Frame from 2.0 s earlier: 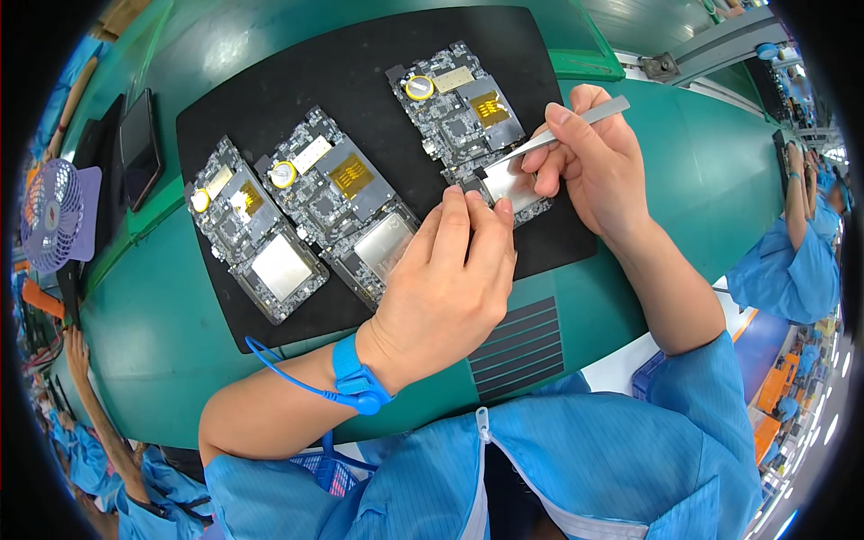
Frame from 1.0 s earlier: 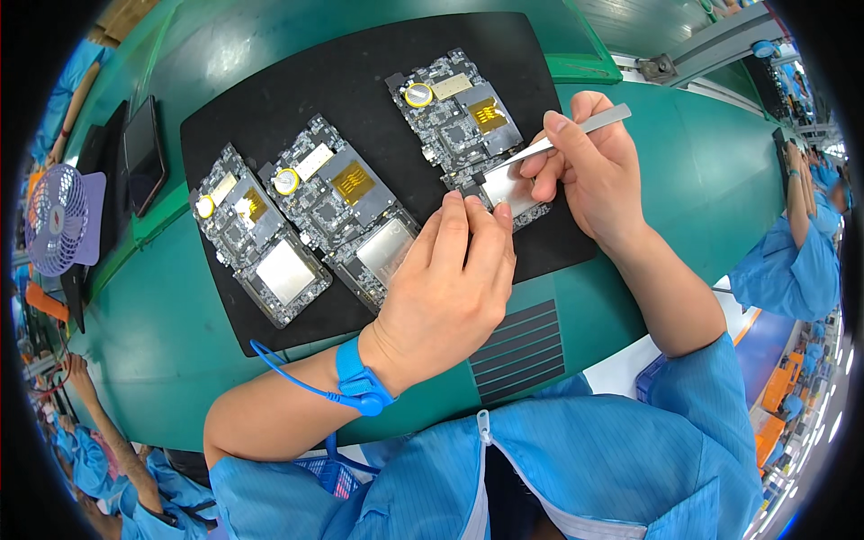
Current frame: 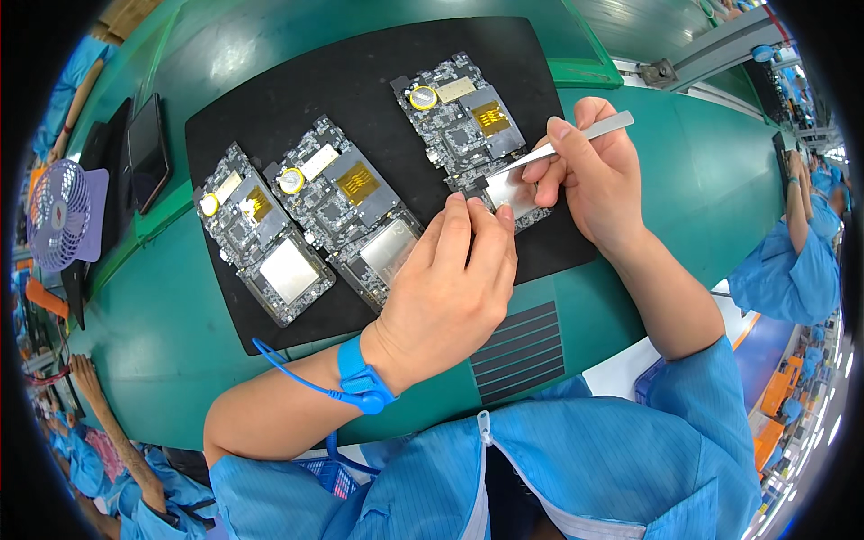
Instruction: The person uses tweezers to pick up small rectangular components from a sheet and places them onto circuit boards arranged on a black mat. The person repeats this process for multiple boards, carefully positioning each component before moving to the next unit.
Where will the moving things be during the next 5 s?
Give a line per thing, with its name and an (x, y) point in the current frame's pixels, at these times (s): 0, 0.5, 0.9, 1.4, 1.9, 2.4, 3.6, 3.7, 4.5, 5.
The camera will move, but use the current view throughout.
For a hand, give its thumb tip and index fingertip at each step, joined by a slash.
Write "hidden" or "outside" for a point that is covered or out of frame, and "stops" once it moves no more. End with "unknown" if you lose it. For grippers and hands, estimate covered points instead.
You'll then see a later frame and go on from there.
metal tweezers: (562, 143) (562, 143) (571, 184) (564, 191) (591, 178) (566, 298) (432, 164) (430, 172) (443, 184) (440, 182)
left hand: (490, 264)/(503, 214) (491, 263)/(503, 214) (490, 266)/(508, 211) (488, 273)/(500, 215) (486, 267)/(503, 218) (468, 374)/(478, 334) (391, 327)/(375, 278) stops
right hand: (556, 122)/(577, 128) (555, 123)/(574, 127) (542, 168)/(574, 160) (524, 191)/(555, 175) (571, 166)/(600, 156) (553, 290)/(572, 282) (415, 150)/(437, 143) (411, 156)/(436, 147) (423, 171)/(447, 157) (418, 168)/(447, 157)

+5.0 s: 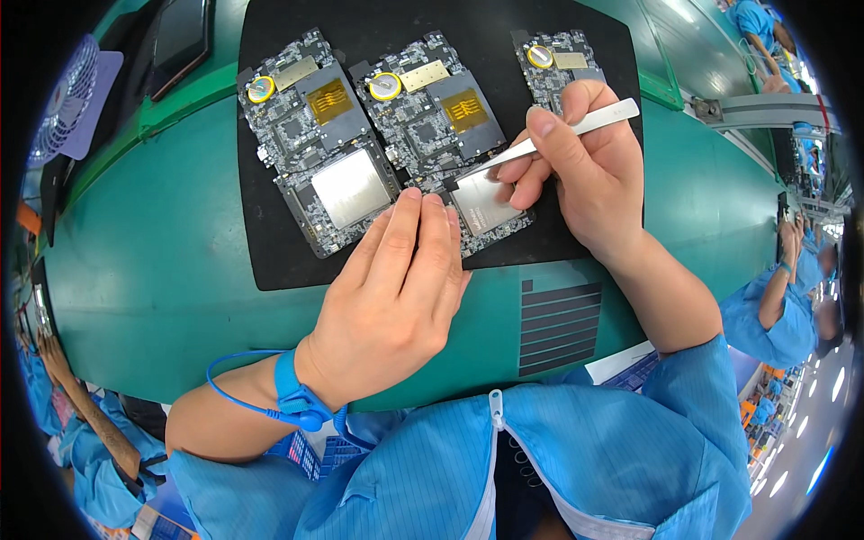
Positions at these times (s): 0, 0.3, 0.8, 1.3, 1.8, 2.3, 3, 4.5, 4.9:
metal tweezers: (549, 138) (548, 138) (556, 157) (543, 186) (560, 180) (612, 278) (602, 274) (418, 116) (419, 116)
circuit board with silver shield: (320, 142) (320, 142) (320, 142) (320, 142) (320, 142) (320, 142) (320, 142) (333, 136) (337, 136)
left hand: (436, 277)/(445, 221) (437, 277)/(446, 221) (441, 274)/(449, 220) (449, 274)/(454, 225) (450, 271)/(457, 223) (487, 366)/(519, 319) (488, 365)/(524, 317) (328, 246)/(332, 217) (325, 244)/(333, 217)
right hand: (538, 117)/(558, 118) (533, 120)/(555, 116) (539, 139)/(572, 130) (507, 181)/(545, 171) (534, 167)/(573, 162) (612, 267)/(625, 262) (599, 265)/(612, 260) (400, 97)/(427, 89) (402, 94)/(429, 91)

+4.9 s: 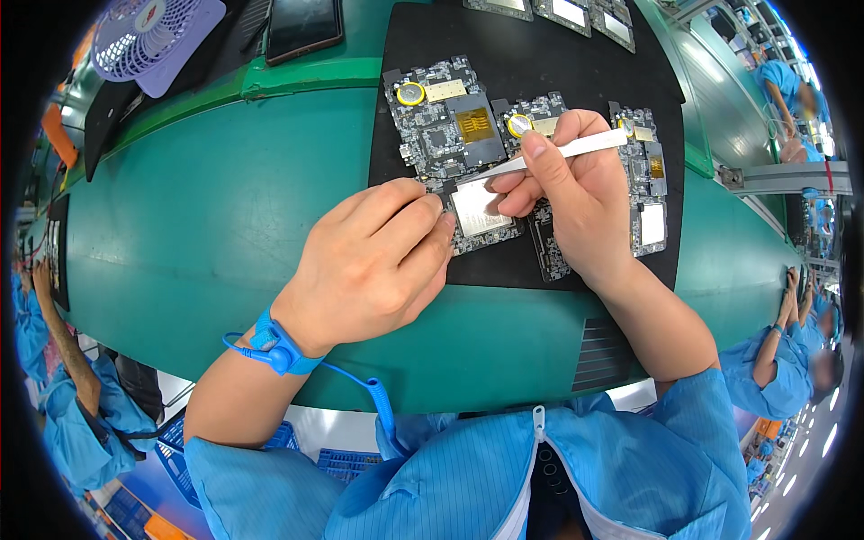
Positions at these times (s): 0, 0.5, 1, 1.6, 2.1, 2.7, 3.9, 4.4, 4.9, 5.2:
metal tweezers: (543, 157) (545, 164) (541, 195) (556, 179) (732, 244) hidden (674, 312) (673, 320) stops
black mat: (533, 155) (533, 155) (533, 155) (533, 155) (533, 155) (690, 274) (798, 313) stops
circuit board with silver shield: (452, 154) (452, 154) (452, 154) (452, 154) (452, 154) (667, 251) (757, 315) hidden hidden hidden
circuit board with silver shield: (547, 182) (547, 182) (547, 182) (547, 182) (547, 182) (696, 290) (772, 321) hidden hidden hidden
circuit board with silver shield: (643, 178) (643, 178) (643, 178) (643, 178) (643, 178) (731, 293) (785, 319) hidden hidden hidden
left hand: (429, 247)/(450, 224) (435, 268)/(447, 230) (434, 265)/(449, 227) (428, 264)/(449, 229) (337, 211)/(336, 167) (661, 264)/(643, 263) (574, 348)/(608, 322) (578, 361)/(616, 331) stops
right hand: (539, 137)/(549, 138) (528, 149)/(547, 146) (515, 191)/(539, 185) (545, 168)/(568, 159) (725, 212)/(708, 203) (732, 304)/(725, 294) (673, 303)/(669, 306) stops

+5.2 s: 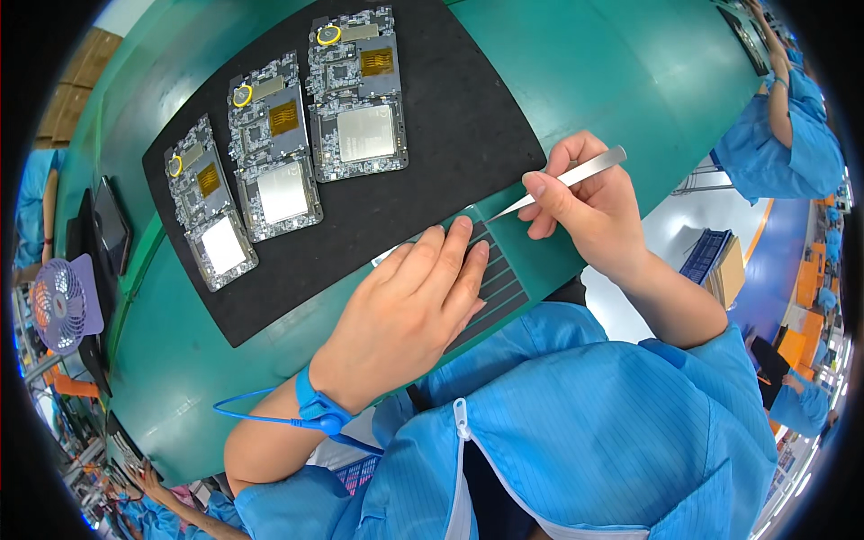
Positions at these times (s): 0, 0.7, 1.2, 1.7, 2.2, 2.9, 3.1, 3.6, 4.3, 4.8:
metal tweezers: (560, 184) (559, 188) (508, 38) (454, 22) (447, 61) (446, 61) (448, 58) (461, 77) (456, 93) (554, 186)
left hand: (466, 306)/(480, 251) (467, 306)/(480, 250) (402, 228)/(374, 163) (451, 216)/(409, 149) (440, 216)/(409, 152) (438, 216)/(409, 153) (436, 214)/(411, 151) (439, 220)/(410, 160) (437, 219)/(409, 157) (441, 306)/(452, 263)
right hand: (532, 178)/(546, 174) (540, 180)/(550, 171) (511, 17)/(503, 32) (429, 5)/(442, 13) (428, 40)/(454, 46) (430, 42)/(453, 46) (428, 44)/(453, 46) (433, 74)/(465, 57) (422, 95)/(451, 74) (536, 171)/(562, 161)

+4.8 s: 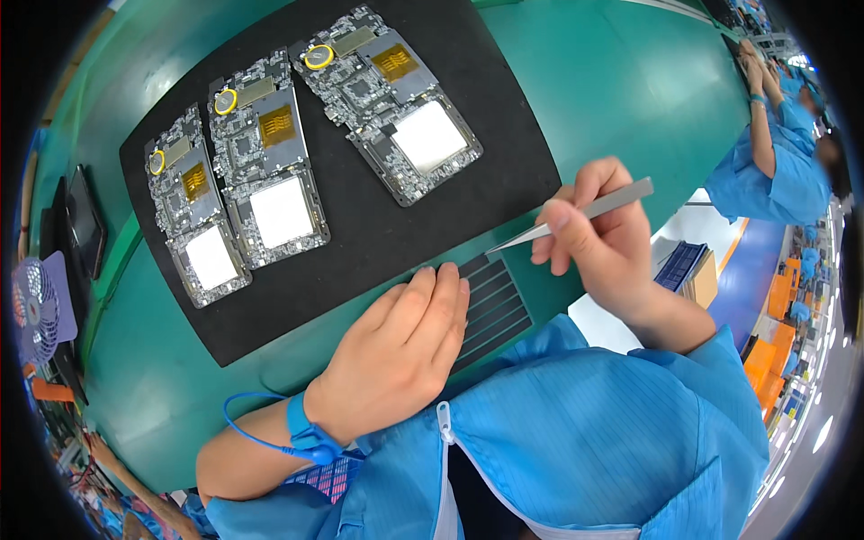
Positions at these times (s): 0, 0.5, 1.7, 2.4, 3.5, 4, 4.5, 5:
metal tweezers: (571, 217) (563, 226) (373, 93) (385, 110) (396, 169) (389, 173) (553, 232) (556, 230)
circuit board with silver shield: (266, 158) (266, 158) (300, 145) stops
left hand: (443, 326)/(459, 285) (440, 320)/(467, 271) (389, 277)/(342, 217) unknown
right hand: (556, 202)/(579, 192) (545, 221)/(567, 216) (344, 79)/(375, 78) (360, 101)/(391, 88) (349, 175)/(375, 162) (353, 171)/(378, 144) (541, 217)/(563, 215) (546, 221)/(565, 216)

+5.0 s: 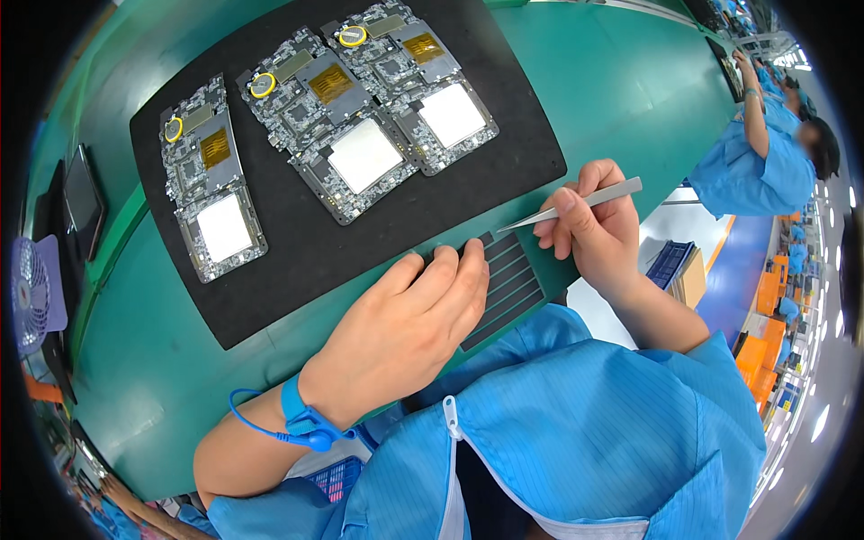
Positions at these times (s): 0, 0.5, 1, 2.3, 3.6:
metal tweezers: (571, 207) (588, 194) (316, 85) (308, 113) (372, 74)
circuit board with silver shield: (211, 175) (211, 175) (235, 163) (255, 157) (255, 157)
right hand: (562, 197)/(578, 194) (594, 169)/(604, 173) (288, 72)/(314, 67) (283, 109)/(310, 93) (361, 39)/(372, 20)

